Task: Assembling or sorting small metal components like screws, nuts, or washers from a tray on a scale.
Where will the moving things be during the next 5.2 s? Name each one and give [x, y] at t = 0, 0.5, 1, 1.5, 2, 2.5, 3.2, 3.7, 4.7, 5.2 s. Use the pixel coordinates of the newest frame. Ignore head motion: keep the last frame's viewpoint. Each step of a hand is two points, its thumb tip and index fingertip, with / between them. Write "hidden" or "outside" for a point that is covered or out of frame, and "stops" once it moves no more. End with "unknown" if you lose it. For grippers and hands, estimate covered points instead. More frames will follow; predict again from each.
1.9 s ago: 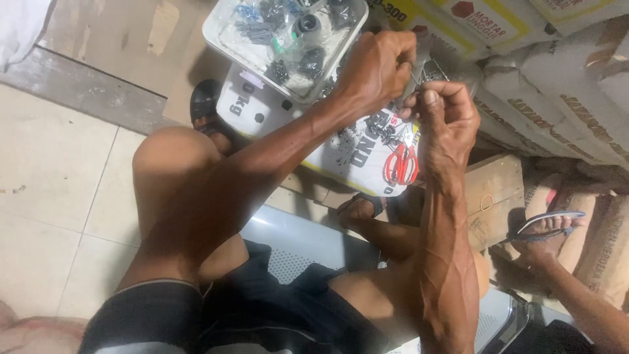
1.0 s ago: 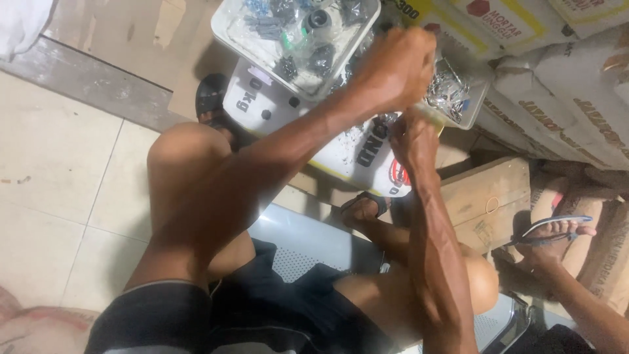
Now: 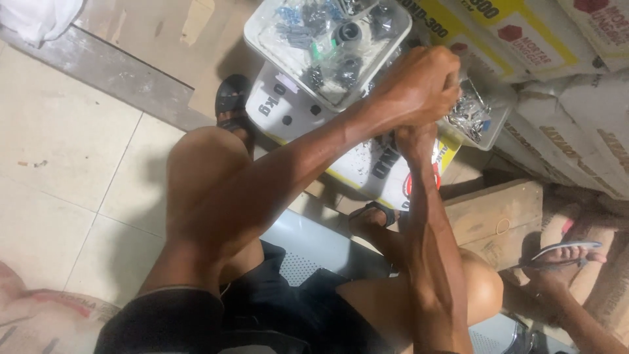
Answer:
silver screw with wide head: hidden hidden hidden [454, 60] [462, 75] [500, 101] [471, 99] [490, 102] hidden hidden
left hand: [449, 86]/[447, 100] [428, 67]/[428, 90] [440, 59]/[447, 56] [448, 61]/[451, 55] [460, 76]/[455, 74] [468, 103]/[470, 96] [446, 96]/[451, 93] [490, 102]/[469, 100] [474, 37]/[462, 44] [471, 53]/[459, 58]
right hand: [404, 120]/[403, 119] [434, 88]/[434, 94] [394, 113]/[389, 110] [396, 111]/[391, 118] [490, 112]/[481, 99] [492, 106]/[494, 106] [471, 100]/[463, 100] [477, 106]/[482, 101] [416, 131]/[410, 132] [391, 99]/[389, 98]

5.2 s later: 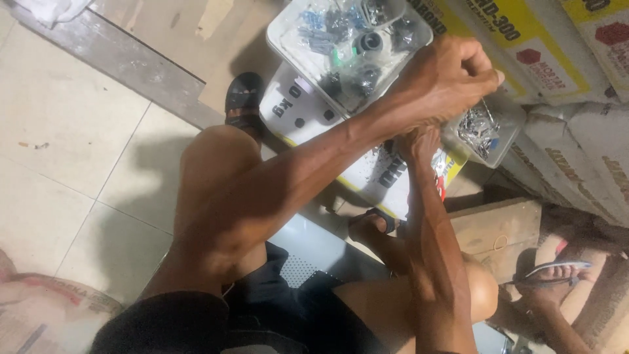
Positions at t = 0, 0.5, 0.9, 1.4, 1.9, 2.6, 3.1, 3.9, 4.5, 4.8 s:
left hand: [496, 80]/[484, 85] [455, 97]/[454, 113] [454, 66]/[461, 71] [468, 79]/[464, 83] [480, 103]/[482, 107] [460, 112]/[466, 117] [455, 91]/[457, 95] [456, 106]/[442, 117] [380, 117]/[376, 120] [392, 112]/[393, 128]
right hand: [405, 114]/[404, 112] [461, 113]/[470, 111] [402, 110]/[410, 108] [445, 110]/[450, 119] [502, 146]/[498, 134] [469, 120]/[479, 118] [438, 121]/[437, 121] [427, 123]/[430, 125] [516, 167]/[517, 161] [523, 161]/[531, 159]

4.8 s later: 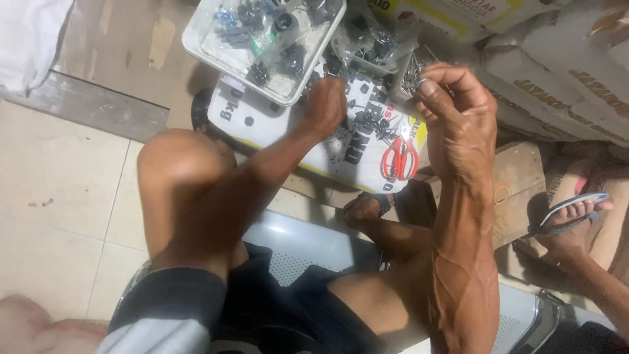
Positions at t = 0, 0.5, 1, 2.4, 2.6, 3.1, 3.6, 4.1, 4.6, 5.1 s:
silver screw: [332, 76] [358, 66] [364, 69] hidden hidden hidden hidden hidden hidden hidden
silver screw: hidden hidden hidden hidden hidden hidden hidden [362, 35] [378, 55] [376, 59]
left hand: [336, 85]/[342, 101] [358, 63]/[357, 59] [358, 63]/[360, 66] [363, 49]/[358, 57] [362, 57]/[353, 72] [346, 8]/[346, 18] [350, 16]/[346, 22] [354, 31]/[357, 30] [371, 43]/[370, 38] [364, 43]/[372, 53]
right hand: [423, 86]/[431, 82] [379, 88]/[377, 80] [372, 78]/[370, 73] [344, 65]/[344, 73] [349, 53]/[346, 57] [341, 50]/[340, 61] [343, 77]/[349, 88] [393, 76]/[388, 77] [380, 75]/[381, 59] [382, 73]/[384, 68]

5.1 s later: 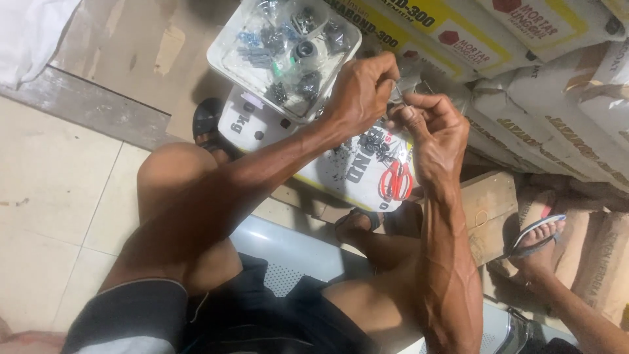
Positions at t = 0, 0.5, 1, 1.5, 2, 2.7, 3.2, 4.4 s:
silver screw: hidden hidden hidden hidden hidden [353, 101] [408, 106] [395, 97]
left hand: [385, 77]/[392, 87] [390, 101]/[398, 111] [392, 74]/[388, 72] [392, 73]/[382, 81] [375, 120]/[373, 112] [347, 109]/[346, 118] [395, 103]/[396, 97] [393, 97]/[397, 96]
right hand: [405, 107]/[406, 102] [400, 103]/[400, 98] [369, 141]/[370, 138] [330, 98]/[331, 94] [390, 104]/[390, 98] [441, 126]/[442, 124] [435, 114]/[429, 112] [407, 102]/[400, 105]

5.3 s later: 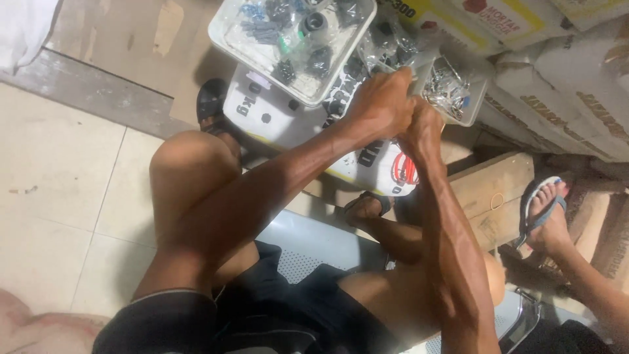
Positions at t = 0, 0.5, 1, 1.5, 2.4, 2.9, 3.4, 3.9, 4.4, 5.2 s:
silver screw: hidden hidden [432, 96] [442, 81] [417, 85] hidden hidden hidden hidden hidden
silver screw: hidden hidden hidden hidden hidden hidden hidden [412, 83] [427, 83] [425, 77]
left hand: [419, 107]/[408, 98] [423, 108]/[412, 108] [430, 107]/[423, 110] [450, 90]/[449, 81] [408, 100]/[419, 100] [345, 115]/[355, 101] [359, 117]/[359, 111] [398, 94]/[410, 81] [414, 84]/[407, 94] [409, 73]/[416, 81]
right hand: [394, 118]/[403, 113] [412, 149]/[415, 148] [409, 143]/[412, 148] [439, 103]/[437, 107] [429, 83]/[430, 92] [380, 100]/[372, 104] [367, 113]/[368, 102] [428, 93]/[429, 86] [434, 90]/[434, 88] [437, 82]/[434, 80]

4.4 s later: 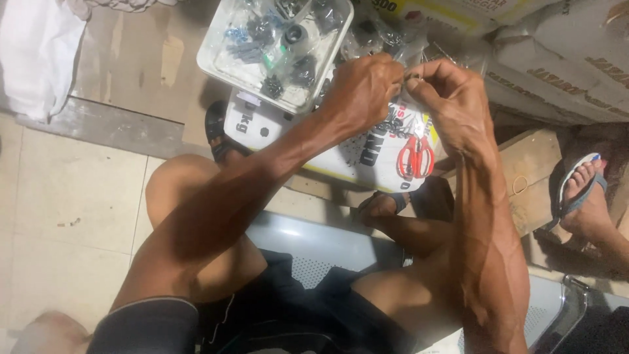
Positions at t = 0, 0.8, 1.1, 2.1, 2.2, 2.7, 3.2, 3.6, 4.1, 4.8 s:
left hand: [395, 80]/[390, 91] [389, 69]/[397, 76] [384, 73]/[392, 81] [354, 126]/[349, 116] [350, 128]/[345, 120] [352, 121]/[353, 115] [401, 97]/[406, 102] [399, 94]/[404, 103] [389, 83]/[395, 96] [386, 82]/[385, 100]
right hand: [411, 85]/[410, 83] [413, 76]/[410, 75] [399, 85]/[402, 79] [363, 101]/[354, 100] [369, 102]/[364, 97] [373, 103]/[372, 97] [430, 92]/[425, 75] [405, 73]/[401, 77] [417, 76]/[419, 79] [400, 83]/[402, 83]

